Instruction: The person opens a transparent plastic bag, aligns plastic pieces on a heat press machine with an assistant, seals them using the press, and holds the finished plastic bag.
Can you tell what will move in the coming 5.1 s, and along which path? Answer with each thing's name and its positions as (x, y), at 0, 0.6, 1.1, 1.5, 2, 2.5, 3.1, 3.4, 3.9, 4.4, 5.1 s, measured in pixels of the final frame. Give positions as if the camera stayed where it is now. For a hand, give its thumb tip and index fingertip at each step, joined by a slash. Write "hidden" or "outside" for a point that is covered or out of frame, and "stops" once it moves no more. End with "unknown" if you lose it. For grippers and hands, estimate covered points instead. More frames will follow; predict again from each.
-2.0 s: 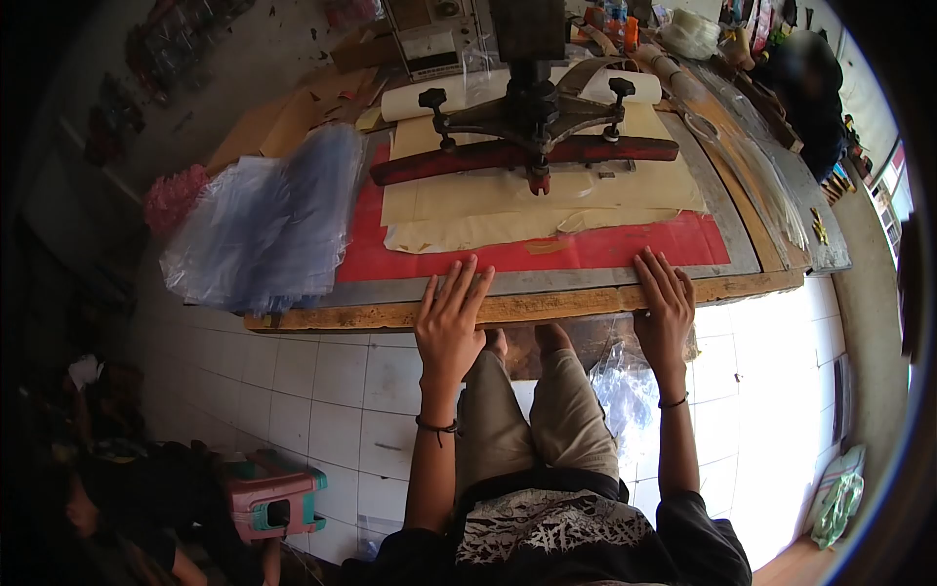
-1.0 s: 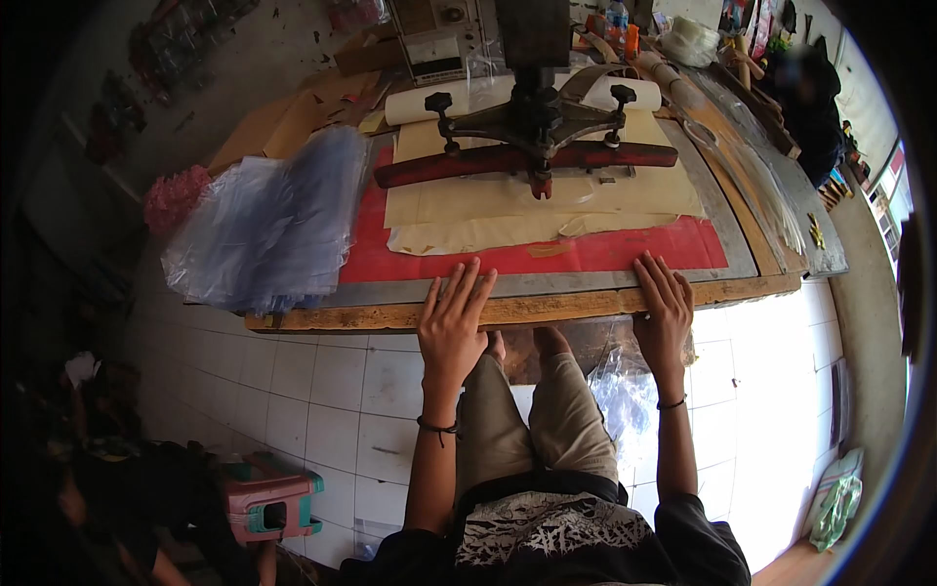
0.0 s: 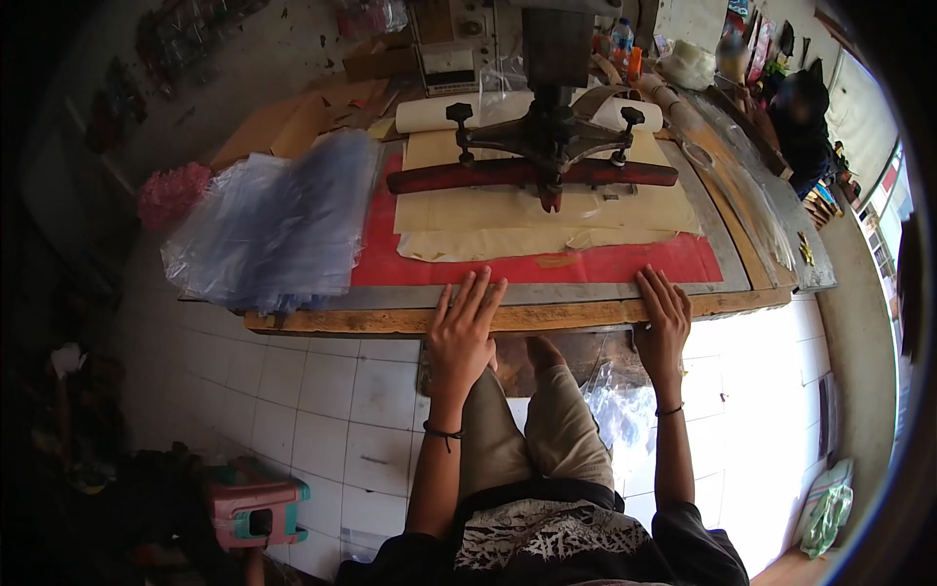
right hand: (653, 313)/(643, 275) (646, 315)/(642, 278) (631, 222)/(623, 204) (605, 194)/(601, 176) (604, 191)/(601, 184) (604, 193)/(600, 183) (603, 195)/(598, 186) (603, 195)/(598, 188) (602, 195)/(597, 188) (605, 196)/(595, 188) (608, 198)/(604, 192)

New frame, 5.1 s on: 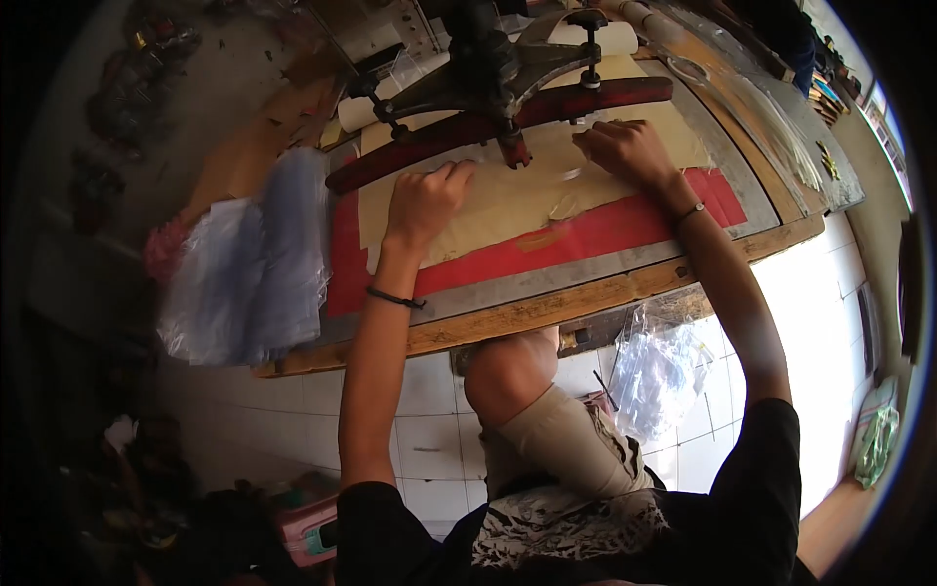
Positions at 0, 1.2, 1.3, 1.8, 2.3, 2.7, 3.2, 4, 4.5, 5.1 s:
left hand: (467, 176)/(465, 172) (419, 180)/(414, 172) (417, 182)/(411, 176) (412, 182)/(408, 173) (406, 182)/(401, 174) (407, 184)/(408, 175) (405, 183)/(406, 173) (415, 178)/(411, 171) (411, 180)/(409, 180) (411, 182)/(407, 181)
right hand: (588, 147)/(581, 141) (606, 132)/(609, 122) (603, 132)/(605, 123) (590, 132)/(595, 121) (582, 132)/(590, 121) (578, 137)/(582, 127) (572, 134)/(576, 118) (580, 126)/(584, 123) (573, 137)/(584, 114) (571, 132)/(574, 120)

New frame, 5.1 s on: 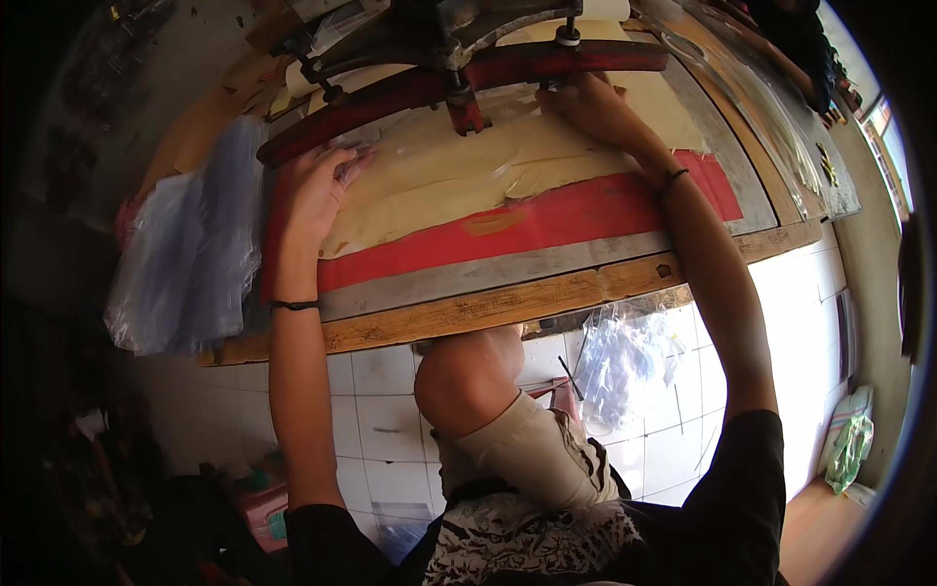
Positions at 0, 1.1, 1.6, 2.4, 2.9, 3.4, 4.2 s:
transparent plastic bag with loop handles: (455, 126) (459, 127) (455, 129) (451, 146) (444, 157) (443, 156) (454, 165)
left hand: (350, 151)/(344, 150) (348, 152)/(345, 156) (348, 155)/(349, 159) (369, 195)/(338, 190) (354, 218)/(320, 204) (351, 211)/(319, 201) (358, 203)/(333, 191)
right hand: (542, 98)/(548, 85) (566, 87)/(561, 93) (570, 91)/(561, 102) (566, 100)/(561, 88) (570, 113)/(562, 107) (571, 114)/(573, 110) (582, 100)/(591, 125)

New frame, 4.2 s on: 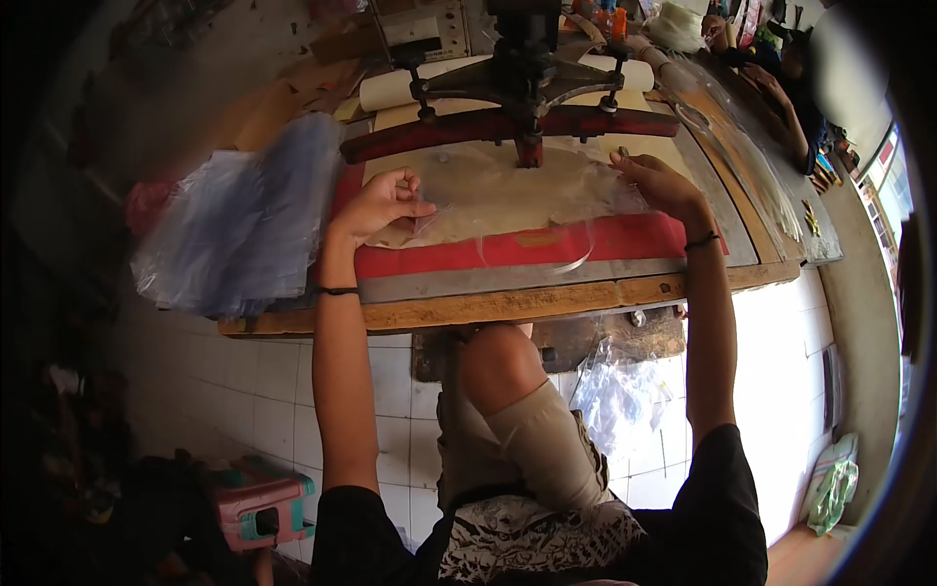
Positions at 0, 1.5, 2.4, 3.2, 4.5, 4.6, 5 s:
transparent plastic bag with loop handles: (512, 190) (487, 187) (476, 186) (492, 195) (528, 265) (529, 277) (475, 329)
left hand: (432, 205)/(412, 191) (427, 190)/(422, 182) (419, 186)/(417, 182) (429, 205)/(434, 200) (454, 366)/(438, 315) (455, 388)/(436, 336) (362, 533)/(297, 425)
right hand: (613, 155)/(615, 176) (587, 158)/(577, 147) (568, 164)/(564, 148) (590, 183)/(595, 169) (647, 320)/(652, 306) (647, 336)/(655, 321) (661, 398)/(669, 344)

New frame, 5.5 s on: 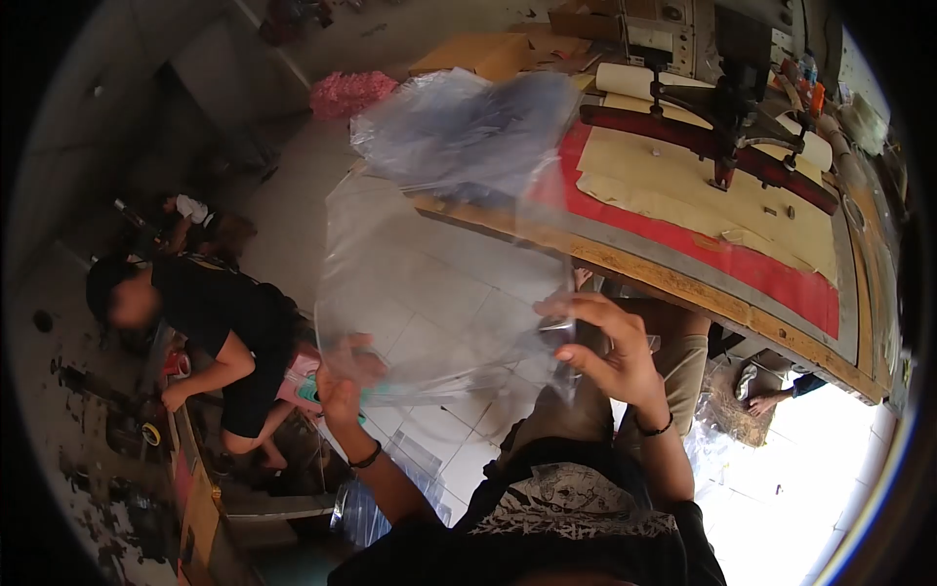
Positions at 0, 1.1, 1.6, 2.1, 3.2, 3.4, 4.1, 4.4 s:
transparent plastic bag with loop handles: (439, 286) (189, 499) (207, 506) (207, 506) (207, 506) (207, 506) (207, 506) hidden
left hand: (344, 383)/(348, 351) (209, 543)/(196, 541) (349, 484)/(339, 480) (600, 343)/(598, 343) (585, 346)/(589, 340) (586, 343)/(591, 335) (607, 356)/(614, 351) (614, 391)/(609, 388)
right hand: (556, 356)/(555, 309) (621, 321)/(617, 316) (620, 324)/(616, 320) (591, 367)/(592, 360) (580, 363)/(582, 355) (581, 362)/(584, 354) (580, 363)/(585, 352) (599, 364)/(594, 358)

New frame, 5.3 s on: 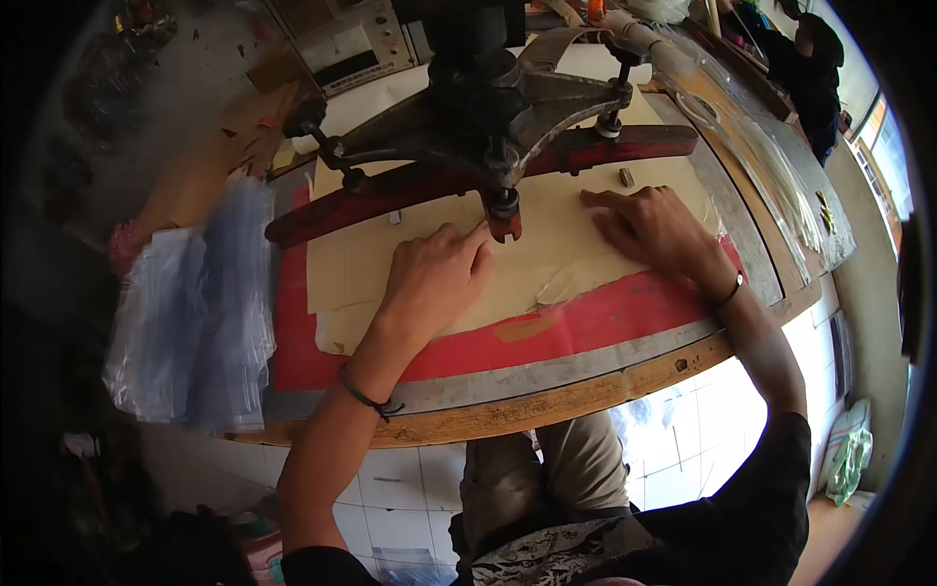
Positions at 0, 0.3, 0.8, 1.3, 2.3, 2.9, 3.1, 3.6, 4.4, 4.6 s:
left hand: (484, 249)/(485, 231) (484, 251)/(491, 221) (484, 251)/(459, 213) (491, 251)/(488, 222) (432, 244)/(448, 214) (432, 241)/(451, 211) (433, 241)/(450, 210) (434, 241)/(456, 208) (469, 246)/(477, 224) (471, 250)/(474, 229)
right hand: (606, 219)/(593, 199) (606, 220)/(591, 198) (621, 206)/(614, 189) (632, 206)/(624, 184) (628, 205)/(622, 171) (633, 201)/(624, 167) (632, 198)/(624, 165) (611, 212)/(596, 183) (606, 221)/(602, 194) (610, 225)/(601, 203)

